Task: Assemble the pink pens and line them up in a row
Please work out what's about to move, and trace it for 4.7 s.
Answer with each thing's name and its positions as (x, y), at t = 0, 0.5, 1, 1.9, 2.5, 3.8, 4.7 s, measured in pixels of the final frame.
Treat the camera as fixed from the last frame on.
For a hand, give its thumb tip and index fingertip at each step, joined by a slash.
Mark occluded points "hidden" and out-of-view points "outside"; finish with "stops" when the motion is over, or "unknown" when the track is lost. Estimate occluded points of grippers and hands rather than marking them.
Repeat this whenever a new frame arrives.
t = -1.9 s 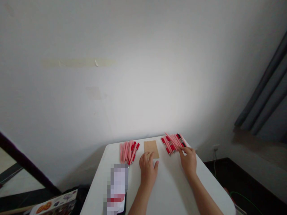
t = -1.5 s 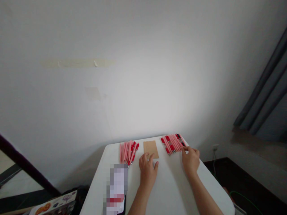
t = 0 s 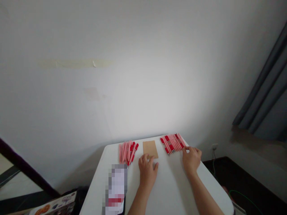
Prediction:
left hand: (155, 163)/(155, 157) (155, 164)/(155, 158) (156, 164)/(155, 158) (156, 164)/(155, 158) (156, 164)/(155, 158) (141, 159)/(141, 155) (133, 158)/(131, 156)
right hand: (187, 148)/(185, 148) (187, 147)/(185, 148) (186, 149)/(185, 149) (186, 150)/(185, 149) (186, 149)/(186, 148) (163, 160)/(159, 161) (164, 159)/(161, 160)

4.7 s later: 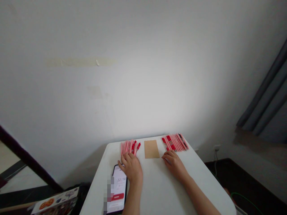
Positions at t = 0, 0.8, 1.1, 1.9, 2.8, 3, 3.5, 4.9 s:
pink pen barrel: (128, 152) (153, 157) stops
left hand: (133, 156)/(132, 155) (151, 157)/(151, 157) (152, 157)/(153, 157) (151, 157)/(151, 157) (149, 157)/(151, 158) (151, 157)/(151, 155) (150, 157)/(151, 157) (152, 157)/(151, 154)
right hand: (165, 159)/(161, 159) (165, 156)/(163, 149) (164, 157)/(161, 154) (165, 155)/(163, 154) stops

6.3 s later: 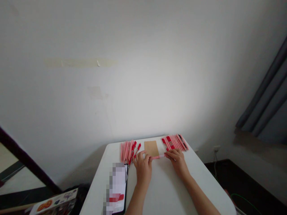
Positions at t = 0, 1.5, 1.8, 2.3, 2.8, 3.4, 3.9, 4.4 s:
pink pen barrel: (153, 158) (153, 158) (153, 158) (153, 156) (151, 156) (147, 156) stops
pink pen front section: (162, 156) (162, 155) (162, 155) (165, 153) (167, 152) stops
white pen refill: hidden hidden hidden (159, 155) (158, 153) (151, 150) (147, 152) (148, 152)
left hand: (151, 157)/(151, 157) (153, 158)/(153, 156) (152, 158)/(152, 157) (150, 157)/(151, 157) (148, 157)/(149, 157) (145, 156)/(145, 157) (144, 160)/(143, 160) (145, 160)/(143, 159)
right hand: (166, 155)/(163, 153) (166, 155)/(164, 153) (167, 154)/(164, 153) (168, 153)/(165, 152) (171, 152)/(168, 150) stops

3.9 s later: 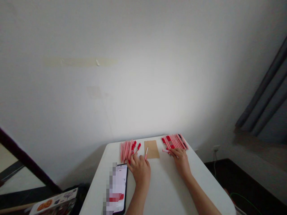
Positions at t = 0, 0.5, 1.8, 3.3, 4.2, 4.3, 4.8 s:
pink pen front section: (168, 151) (167, 151) (161, 160) (162, 157) (162, 156) (162, 157) (163, 161)
left hand: (144, 160)/(143, 159) (145, 160)/(143, 159) (156, 163)/(156, 161) (152, 160)/(152, 159) (153, 162)/(152, 161) (154, 161)/(153, 160) (157, 164)/(159, 161)
right hand: (170, 151)/(168, 150) (170, 151)/(168, 150) (164, 159)/(160, 157) (166, 157)/(164, 155) (166, 157)/(164, 155) (166, 157)/(164, 155) (165, 159)/(163, 158)

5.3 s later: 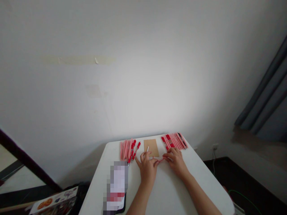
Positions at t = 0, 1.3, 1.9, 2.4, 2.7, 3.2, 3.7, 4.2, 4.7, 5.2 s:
pink pen front section: (163, 159) (164, 157) (166, 154) (166, 154) (166, 155) (165, 160) (161, 161) (159, 161) (161, 162) (162, 161)
left hand: (157, 162)/(159, 161) (157, 162)/(158, 161) (155, 161)/(157, 161) (156, 161)/(157, 161) (156, 162)/(156, 161) (155, 161)/(155, 159) (151, 157)/(151, 157) (149, 158)/(149, 156) (145, 156)/(145, 155) (145, 158)/(143, 157)
right hand: (165, 157)/(162, 156) (165, 154)/(165, 151) (169, 151)/(168, 147) (169, 151)/(168, 148) (169, 151)/(168, 147) (167, 154)/(165, 149) (163, 157)/(161, 158) (163, 156)/(160, 154) stops

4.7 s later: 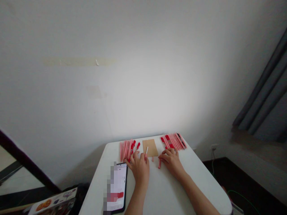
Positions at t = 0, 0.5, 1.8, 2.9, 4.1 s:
pink pen barrel: (146, 156) (146, 157) (152, 157) (149, 156) (143, 159)
white pen refill: (147, 150) (147, 151) (158, 156) (160, 152) (162, 151)
left hand: (145, 156)/(145, 155) (144, 158)/(143, 157) (153, 157)/(154, 157) (149, 155)/(149, 155) (143, 157)/(140, 158)
right hand: (161, 158)/(158, 157) (162, 157)/(159, 156) (163, 156)/(161, 155) (167, 153)/(165, 152) (167, 153)/(165, 153)

